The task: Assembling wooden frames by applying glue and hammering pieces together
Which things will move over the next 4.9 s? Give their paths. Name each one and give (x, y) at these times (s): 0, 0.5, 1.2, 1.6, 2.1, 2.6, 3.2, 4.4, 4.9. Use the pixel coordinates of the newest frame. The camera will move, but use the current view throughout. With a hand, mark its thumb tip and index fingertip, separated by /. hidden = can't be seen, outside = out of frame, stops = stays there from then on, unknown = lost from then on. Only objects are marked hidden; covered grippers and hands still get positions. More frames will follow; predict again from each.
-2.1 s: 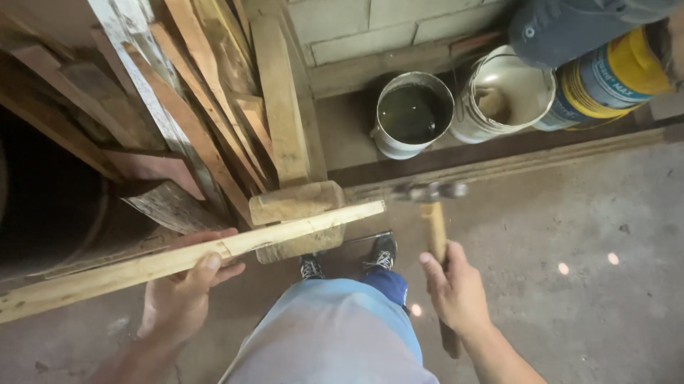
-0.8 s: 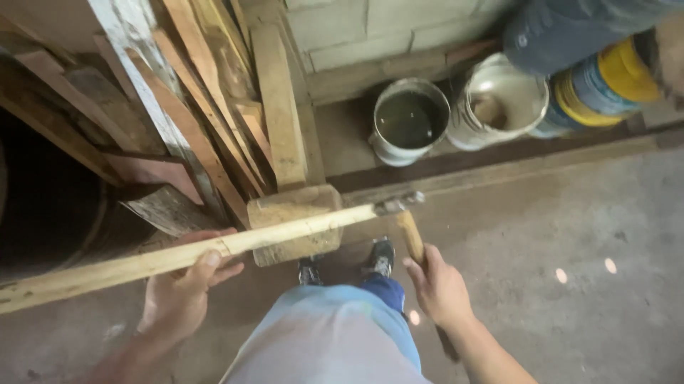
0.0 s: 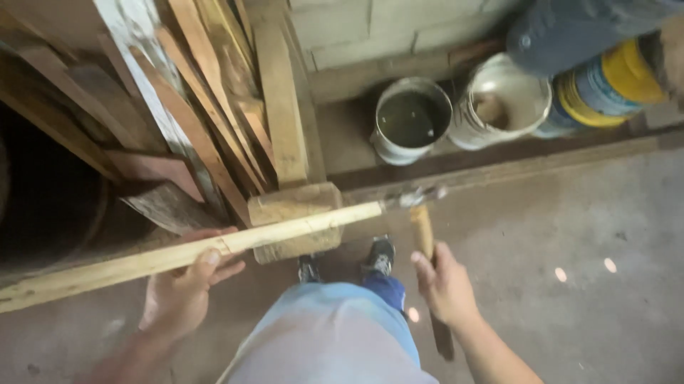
ball-peen hammer with wooden handle: (425, 243) (437, 242) (477, 288) (333, 335) (244, 359) (160, 381) outside (268, 365) (281, 326)
pale wooden frame section: (214, 247) (214, 245) (189, 250) (191, 252) (191, 252) (191, 252) (191, 252) (178, 269) (194, 258)
left hand: (212, 253)/(219, 237) (213, 253)/(221, 238) (207, 270)/(208, 231) (220, 352)/(247, 282) (187, 382)/(206, 326) outside/(95, 345) outside/(71, 378) (257, 347)/(268, 322) (262, 310)/(285, 299)
right hand: (416, 256)/(425, 268) (424, 253)/(431, 267) (451, 304)/(458, 295) (343, 344)/(340, 322) (267, 377)/(241, 360) unknown

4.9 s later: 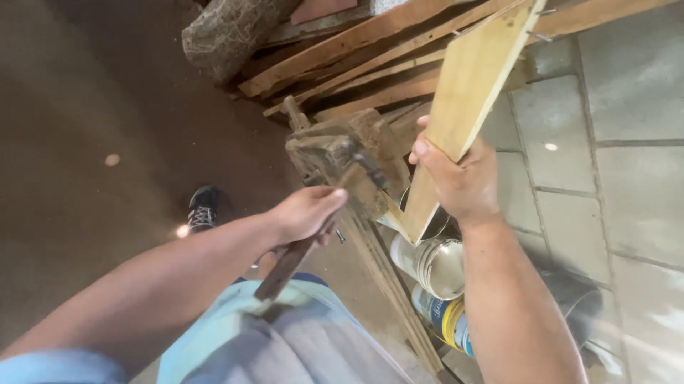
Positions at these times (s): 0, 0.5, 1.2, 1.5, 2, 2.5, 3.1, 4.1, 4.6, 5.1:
ball-peen hammer with wooden handle: (321, 219) (341, 214) (346, 233) (347, 239) (345, 224) (347, 239) (346, 241) (347, 243) (336, 236) (271, 246)
pale wooden frame section: (451, 139) (449, 137) (466, 139) (475, 146) (473, 144) (486, 145) (485, 148) (465, 150) (460, 147) (447, 142)
left hand: (342, 197)/(344, 208) (360, 197)/(361, 209) (368, 213)/(367, 223) (369, 216)/(368, 225) (363, 206)/(363, 225) (369, 223)/(370, 233) (371, 223)/(371, 234) (368, 223)/(368, 237) (354, 224)/(356, 236) (295, 247)/(293, 245)
right hand: (419, 141)/(420, 126) (421, 141)/(421, 125) (441, 135)/(443, 118) (447, 139)/(452, 120) (443, 143)/(449, 122) (456, 145)/(461, 124) (456, 145)/(464, 123) (439, 147)/(446, 125) (435, 145)/(434, 138) (429, 151)/(440, 156)

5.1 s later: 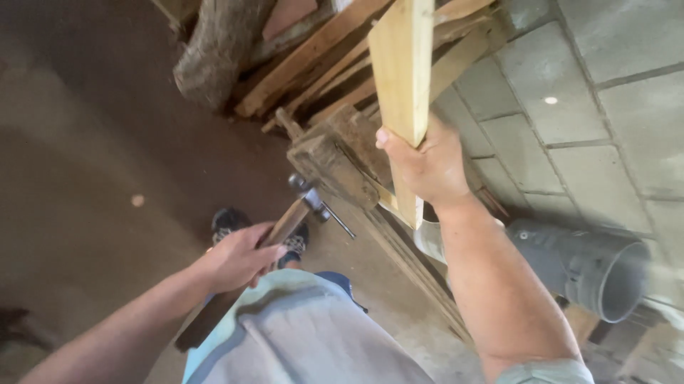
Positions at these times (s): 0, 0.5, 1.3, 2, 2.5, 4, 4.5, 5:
ball-peen hammer with wooden handle: (262, 251) (221, 240) (343, 170) (326, 178) stops
pale wooden frame section: (406, 123) (384, 108) (350, 117) (327, 117) (348, 102) (335, 117) (342, 120) (375, 125)
left hand: (283, 248)/(284, 247) (222, 269)/(232, 226) (367, 192)/(369, 173) (326, 82)/outside (435, 52)/(417, 44) (487, 96)/(446, 100) (496, 106)/(462, 101) (455, 104)/(443, 100)
right hand: (384, 135)/(398, 137) (388, 171)/(400, 141) (430, 244)/(443, 229) (423, 236)/(428, 227) (422, 234)/(428, 223) (414, 227)/(420, 216) (414, 228)/(425, 215) (446, 223)/(475, 197)

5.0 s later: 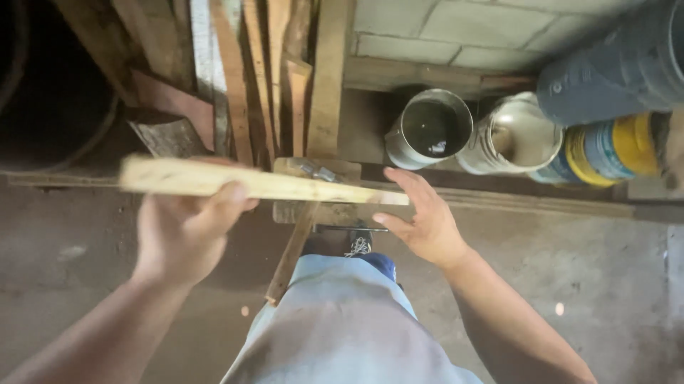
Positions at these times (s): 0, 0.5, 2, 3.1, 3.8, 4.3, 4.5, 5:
ball-peen hammer with wooden handle: (301, 227) (301, 227) (193, 279) (171, 246) (185, 250) (169, 262) (170, 266) (125, 248)
pale wooden frame section: (273, 187) (270, 170) (272, 191) (288, 186) (271, 180) (277, 175) (283, 188) (290, 177)
left hand: (241, 185)/(244, 179) (224, 213)/(224, 169) (115, 355)/(142, 326) (59, 293)/(71, 312) (63, 301)/(50, 295) (106, 297)/(139, 305) (95, 305)/(134, 311) (31, 293)/(55, 307)
right hand: (376, 216)/(387, 172) (268, 207)/(267, 183) (279, 203)/(276, 188) (288, 198)/(288, 185) (278, 200)/(275, 186) (265, 207)/(286, 200) (265, 213)/(286, 209) (287, 199)/(297, 195)

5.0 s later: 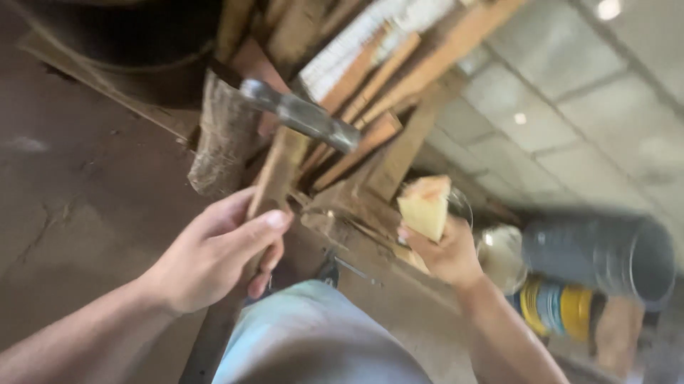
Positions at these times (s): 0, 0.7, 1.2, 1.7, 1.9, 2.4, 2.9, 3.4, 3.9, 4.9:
ball-peen hammer with wooden handle: (267, 203) (315, 246) (257, 237) (331, 232) (340, 232) (374, 230) (388, 217) (384, 197) (418, 204) (422, 210)
pale wooden frame section: (424, 219) (423, 237) (425, 204) (445, 205) (447, 213) (439, 215) (418, 219) (420, 220) (402, 224) (403, 229)
left hand: (286, 218)/(278, 237) (313, 262)/(310, 270) (276, 256)/(269, 256) (343, 236)/(359, 220) (354, 239)/(352, 232) (360, 257)/(360, 224) (374, 250)/(360, 238) (378, 224)/(373, 201) (391, 237)/(375, 206) (390, 277)/(384, 255)
right hand: (404, 232)/(412, 234) (409, 235)/(416, 219) (400, 234)/(405, 219) (406, 242)/(413, 219) (415, 251)/(419, 224) (427, 258)/(430, 229) (430, 269)/(435, 249) (436, 272)/(446, 257) (435, 281)/(438, 264) (457, 300)/(452, 290)

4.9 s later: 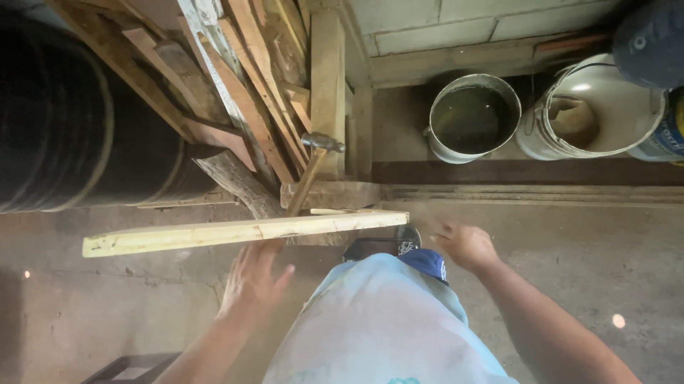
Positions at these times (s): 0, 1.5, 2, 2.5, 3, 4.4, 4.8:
ball-peen hammer with wooden handle: (305, 183) (265, 149) (260, 160) (286, 155) (296, 152) (304, 151) (304, 151)
left hand: (292, 269)/(284, 250) (266, 184)/(266, 181) (266, 197)/(268, 194) (288, 204)/(283, 187) (296, 209)/(285, 183) (255, 267)/(262, 220) (244, 249)/(233, 236)
right hand: (433, 235)/(438, 221) (423, 326)/(433, 318) (412, 310)/(423, 299) (430, 292)/(439, 282) (429, 287)/(437, 275) (379, 247)/(389, 237) (381, 240)/(395, 237)

